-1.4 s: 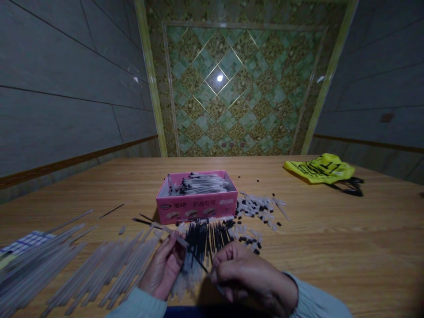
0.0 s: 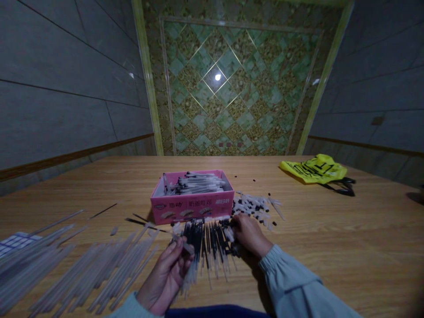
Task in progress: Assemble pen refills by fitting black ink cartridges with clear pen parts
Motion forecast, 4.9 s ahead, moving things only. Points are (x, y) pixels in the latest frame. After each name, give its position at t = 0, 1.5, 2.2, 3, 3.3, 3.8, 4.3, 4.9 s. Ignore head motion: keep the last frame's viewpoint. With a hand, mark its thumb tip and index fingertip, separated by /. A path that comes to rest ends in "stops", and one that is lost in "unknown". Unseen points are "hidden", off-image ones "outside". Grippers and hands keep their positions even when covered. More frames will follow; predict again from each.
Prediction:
translucent pen barrel: (185, 245) (177, 242) (178, 244) stops
small black pen end plug: hidden (201, 241) (202, 250) (202, 251) (202, 251) (202, 250) (202, 253) (202, 254)
left hand: (184, 246)/(185, 240) (188, 242)/(185, 240) (189, 243)/(187, 242) (189, 241)/(184, 242) (188, 241)/(184, 243) (192, 244)/(182, 244) stops
right hand: (238, 228)/(234, 225) (209, 245)/(202, 242) (203, 250)/(208, 247) (202, 252)/(206, 250) (202, 252)/(206, 250) (202, 251)/(206, 252) (203, 253)/(207, 258) (201, 256)/(207, 261)

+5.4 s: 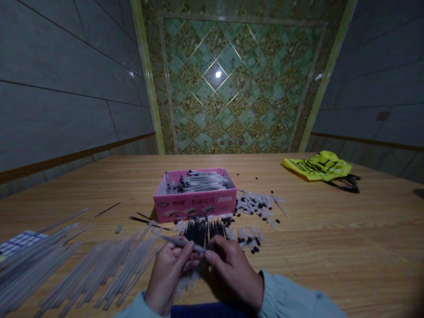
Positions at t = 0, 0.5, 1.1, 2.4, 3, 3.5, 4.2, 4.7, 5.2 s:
translucent pen barrel: (184, 244) (184, 242) (191, 239) (190, 236) (190, 239) (194, 243) (198, 242) (199, 249) (200, 249)
clear pen tip cone: hidden hidden hidden hidden hidden (223, 222) (219, 227) (216, 237) (217, 238)
left hand: (197, 243)/(187, 242) (193, 240)/(191, 238) (191, 240)/(196, 235) (188, 240)/(192, 238) (191, 240)/(193, 236) (192, 242)/(196, 243) (194, 242)/(197, 254) (194, 247)/(195, 265) (199, 252)/(199, 265)
right hand: (207, 251)/(210, 260) (214, 232)/(215, 244) (224, 231)/(218, 229) (227, 228)/(222, 225) (241, 240)/(238, 238) (224, 220)/(224, 222) (219, 233)/(219, 224) (219, 238)/(212, 237) (218, 232)/(227, 246)

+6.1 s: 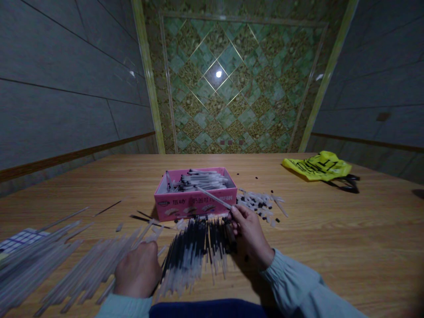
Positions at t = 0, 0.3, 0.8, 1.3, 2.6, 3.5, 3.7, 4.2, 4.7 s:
translucent pen barrel: (215, 199) (215, 184) (208, 179) hidden hidden hidden hidden hidden hidden
translucent pen barrel: (152, 240) (164, 227) (171, 231) (181, 237) (183, 238) (179, 236) (174, 236) (174, 237) (191, 248)
black ink refill: hidden hidden hidden hidden hidden (217, 247) (212, 268) (213, 276) (218, 273)
left hand: (150, 256)/(154, 260) (166, 230)/(166, 226) (174, 235)/(176, 235) (187, 234)/(182, 230) (189, 236)/(185, 232) (186, 235)/(182, 232) (178, 235)/(177, 233) (179, 233)/(176, 233) (196, 242)/(192, 243)
right hand: (232, 208)/(231, 215) (227, 190)/(227, 189) (227, 178)/(226, 175) (237, 235)/(238, 236) (215, 252)/(225, 244) (222, 249)/(221, 253) (214, 264)/(216, 267) (212, 274)/(214, 274) (207, 262)/(219, 266)

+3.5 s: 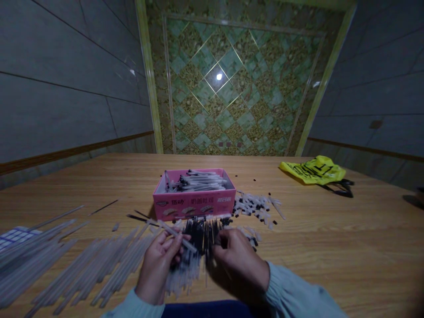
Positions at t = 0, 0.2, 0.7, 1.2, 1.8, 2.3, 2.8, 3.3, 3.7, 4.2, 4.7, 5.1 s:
translucent pen barrel: (178, 236) (172, 236) (173, 237) (189, 248) (177, 237) (177, 238) (178, 239) (178, 239) (178, 240) stops
black ink refill: (215, 247) (210, 268) (211, 276) (217, 273) hidden hidden hidden hidden hidden hidden hidden hidden
small black pen end plug: hidden hidden hidden hidden hidden hidden (218, 238) (206, 249) (204, 249) (204, 250) (208, 249) (207, 249)
left hand: (185, 234)/(181, 232) (176, 235)/(175, 233) (177, 233)/(174, 233) (194, 243)/(190, 244) (175, 240)/(176, 235) (176, 240)/(177, 235) (177, 241)/(177, 236) (189, 238)/(185, 238) (188, 238)/(186, 239) (190, 239)/(185, 239) stops
right hand: (220, 249)/(219, 254) (212, 265)/(215, 267) (210, 274)/(212, 274) (205, 262)/(217, 266) (238, 235)/(227, 232) (236, 238)/(234, 240) (219, 241)/(220, 238) (207, 261)/(208, 241) (205, 255)/(208, 247) (206, 257)/(207, 251) (208, 239)/(210, 259) (209, 240)/(211, 261)

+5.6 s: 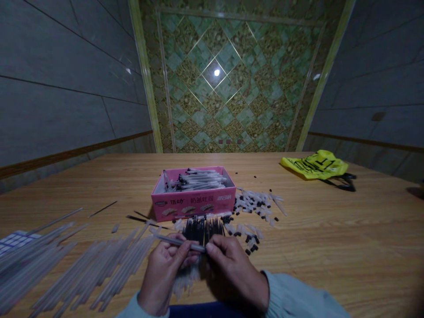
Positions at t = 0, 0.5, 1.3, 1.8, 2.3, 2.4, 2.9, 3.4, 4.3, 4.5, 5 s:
translucent pen barrel: (181, 244) (180, 243) (179, 240) (188, 235) (190, 244) (190, 244) (191, 244) (197, 250) (198, 251) (198, 251) (198, 234)
clear pen tip cone: hidden hidden hidden hidden hidden hidden (218, 228) (216, 236) (216, 240) (216, 240) hidden
left hand: (193, 242)/(184, 240) (193, 241)/(184, 240) (191, 240)/(186, 234) (190, 241)/(193, 233) (194, 245)/(197, 239) (194, 245)/(197, 238) (193, 246)/(196, 242) (198, 251)/(201, 250) (197, 254)/(201, 264) (196, 254)/(201, 255) (162, 235)/(162, 231)
right hand: (207, 244)/(211, 261) (206, 246)/(212, 259) (220, 225)/(223, 234) (235, 227)/(231, 218) (231, 225)/(223, 218) (230, 224)/(224, 217) (221, 229)/(219, 225) (217, 237)/(215, 235) (217, 239)/(211, 242) (215, 238)/(211, 242) (220, 222)/(216, 229)

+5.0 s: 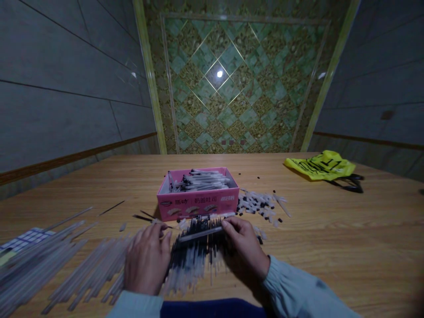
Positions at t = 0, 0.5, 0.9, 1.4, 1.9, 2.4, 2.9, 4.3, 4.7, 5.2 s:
translucent pen barrel: (202, 233) (211, 205) (206, 174) hidden hidden hidden hidden hidden hidden hidden
translucent pen barrel: hidden (158, 242) (156, 240) (179, 228) (178, 230) (177, 229) (169, 235) (175, 236) (177, 238) (180, 240)
left hand: (167, 233)/(167, 229) (155, 245)/(155, 248) (151, 247)/(154, 252) (188, 237)/(186, 232) (188, 235)/(183, 231) (186, 235)/(182, 229) (179, 236)/(177, 234) (173, 239)/(174, 233) (178, 241)/(178, 238) (191, 238)/(189, 243)
right hand: (223, 222)/(220, 229) (233, 203)/(230, 201) (217, 171)/(218, 168) (227, 243)/(226, 240) (207, 258)/(212, 252) (207, 261)/(205, 259) (222, 269)/(210, 266) (217, 250)/(214, 246) (211, 256)/(213, 254) (209, 247)/(212, 243)

